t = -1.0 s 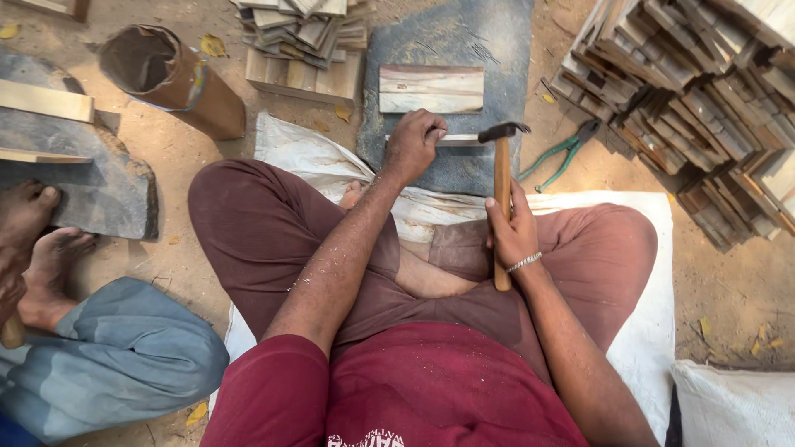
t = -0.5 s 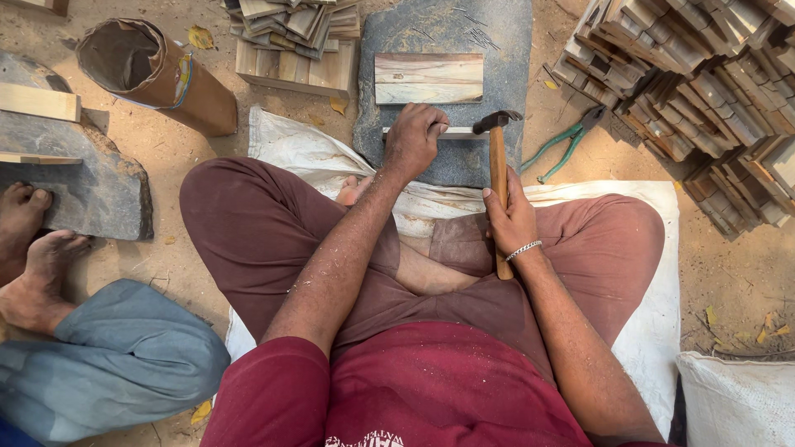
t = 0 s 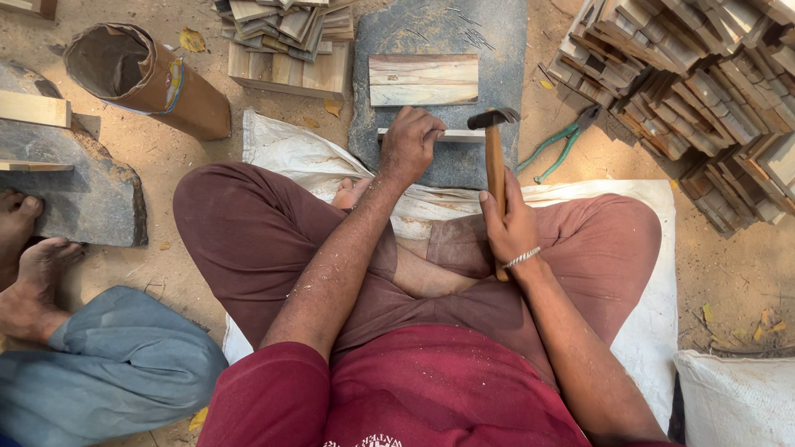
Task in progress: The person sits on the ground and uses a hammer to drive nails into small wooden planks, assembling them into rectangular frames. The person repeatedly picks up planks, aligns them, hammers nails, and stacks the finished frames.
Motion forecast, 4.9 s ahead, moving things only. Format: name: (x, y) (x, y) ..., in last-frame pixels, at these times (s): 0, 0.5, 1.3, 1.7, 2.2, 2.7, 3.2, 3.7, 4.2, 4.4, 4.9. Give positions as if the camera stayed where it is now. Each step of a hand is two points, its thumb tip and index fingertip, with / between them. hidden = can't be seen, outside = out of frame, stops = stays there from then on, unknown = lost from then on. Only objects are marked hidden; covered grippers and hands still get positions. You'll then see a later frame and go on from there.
claw hammer with wooden handle: (496, 181) (489, 171) (490, 178) (483, 175) (496, 156) (493, 174) (493, 132) (476, 132) (482, 126) (499, 122) (504, 104)
pale wooden plank: (432, 134) (431, 133) (443, 136) (442, 132) (434, 137) (436, 146) (432, 137) (427, 150) (430, 148) (439, 156) (428, 155)
narrow pale wooden plank: (424, 94) (424, 94) (424, 94) (424, 94) (424, 94) (424, 94) (428, 104) (422, 118) (426, 117) (435, 122) (423, 122)
left hand: (440, 130)/(440, 132) (438, 133)/(439, 132) (429, 142)/(432, 132) (421, 139)/(430, 131) (417, 140)/(426, 132) (420, 146)/(426, 130) (412, 133)/(391, 97) (400, 138)/(383, 119) (407, 134)/(389, 116) (415, 147)/(401, 116) (415, 167)/(417, 136)
right hand: (484, 192)/(502, 164) (479, 193)/(490, 186) (488, 196)/(499, 194) (486, 191)/(499, 184) (481, 172)/(495, 178) (483, 186)/(496, 185) (475, 138)/(488, 129) (464, 153)/(480, 137) (469, 147)/(486, 132) (484, 136)/(497, 127) (504, 103)/(507, 97)

